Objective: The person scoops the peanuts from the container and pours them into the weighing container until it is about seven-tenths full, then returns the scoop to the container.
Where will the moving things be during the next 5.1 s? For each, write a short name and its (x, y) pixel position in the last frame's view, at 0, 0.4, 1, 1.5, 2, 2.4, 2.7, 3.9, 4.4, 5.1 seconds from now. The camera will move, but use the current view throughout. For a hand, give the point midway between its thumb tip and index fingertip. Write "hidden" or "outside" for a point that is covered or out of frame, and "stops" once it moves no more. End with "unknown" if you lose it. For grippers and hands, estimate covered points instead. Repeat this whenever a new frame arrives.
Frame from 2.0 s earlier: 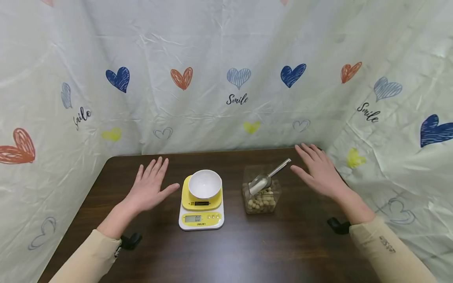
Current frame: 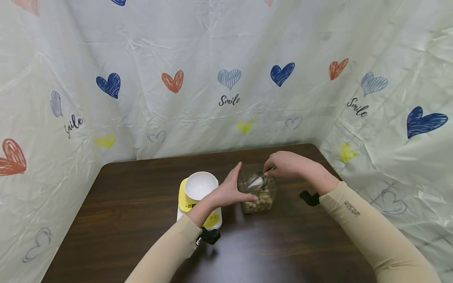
right hand: (272, 175) (274, 165) (269, 169) (268, 176) (270, 176) (269, 178) (272, 174) stops

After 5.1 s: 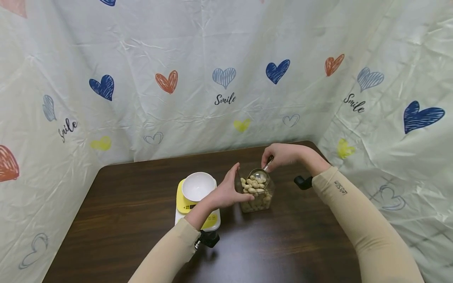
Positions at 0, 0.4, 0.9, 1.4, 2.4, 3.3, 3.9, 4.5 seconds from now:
metal scoop: (258, 177) (260, 177) (259, 177) (260, 176) (262, 170) (268, 168) (269, 167) (263, 161)
scoopful of peanuts: (253, 184) (253, 184) (252, 185) (254, 183) (253, 178) (260, 174) (261, 171) (254, 164)
left hand: (252, 179) (252, 179) (252, 179) (252, 179) (252, 179) (252, 179) (251, 178) (228, 173)
right hand: (272, 170) (272, 171) (272, 172) (272, 169) (276, 163) (284, 162) (285, 162) (281, 157)

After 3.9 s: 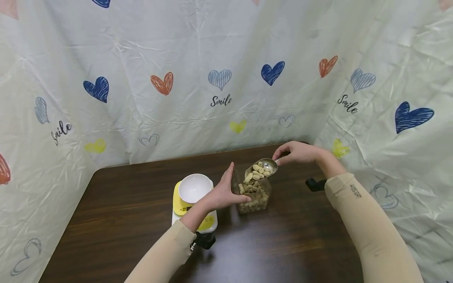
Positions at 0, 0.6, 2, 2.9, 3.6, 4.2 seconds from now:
metal scoop: (265, 167) (259, 162) (221, 168) (218, 171) (230, 164) (253, 159)
scoopful of peanuts: (258, 172) (251, 165) (212, 173) (195, 192) stops
left hand: (248, 179) (225, 174) (195, 189) (195, 190) (196, 180) (227, 179)
right hand: (281, 163) (277, 158) (238, 164) (234, 165) (248, 158) (271, 152)

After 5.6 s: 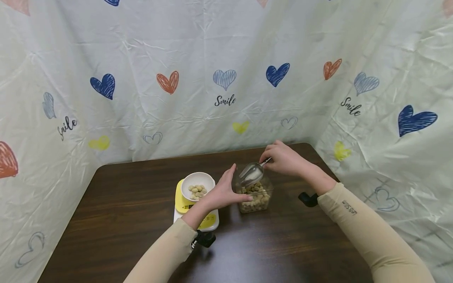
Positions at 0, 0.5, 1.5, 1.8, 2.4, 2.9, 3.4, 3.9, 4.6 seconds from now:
metal scoop: (253, 173) (253, 175) (253, 183) (256, 181) (256, 182) (258, 178) stops
right hand: (268, 167) (267, 169) (263, 178) (266, 174) (266, 175) (271, 169) stops

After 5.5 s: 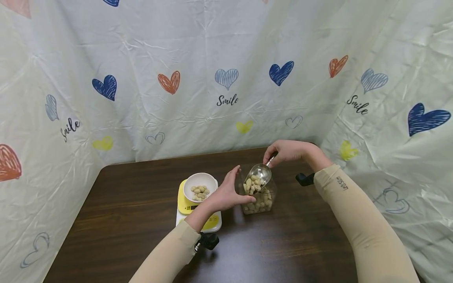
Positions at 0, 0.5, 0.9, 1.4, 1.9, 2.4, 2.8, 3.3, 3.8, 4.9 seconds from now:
metal scoop: (260, 175) (261, 172) (262, 171) (266, 169) (267, 167) (262, 164) (253, 165) (236, 168) (225, 166) (219, 166)
scoopful of peanuts: (253, 184) (253, 182) (254, 180) (257, 178) (258, 174) (252, 169) (242, 171) (224, 174) (214, 172) (203, 185)
right hand: (273, 166) (275, 163) (276, 162) (281, 161) (283, 161) (280, 158) (270, 160) (254, 162) (244, 161) (235, 160)

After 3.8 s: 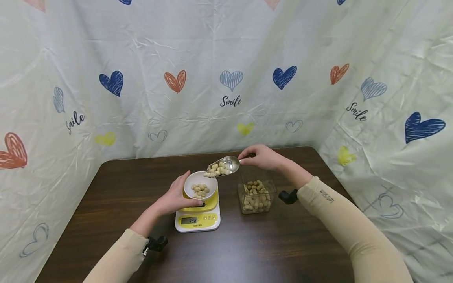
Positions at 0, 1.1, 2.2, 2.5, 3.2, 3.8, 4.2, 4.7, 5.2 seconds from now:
metal scoop: (226, 165) (221, 165) (250, 159) (259, 161) (261, 170) (258, 178) (257, 181) stops
scoopful of peanuts: (217, 169) (206, 182) (204, 187) stops
left hand: (201, 187) (201, 187) (207, 176) (226, 176) (252, 181) stops
right hand: (245, 161) (236, 160) (268, 153) (277, 155) (277, 163) (271, 169) (269, 173) (266, 178) (267, 178)

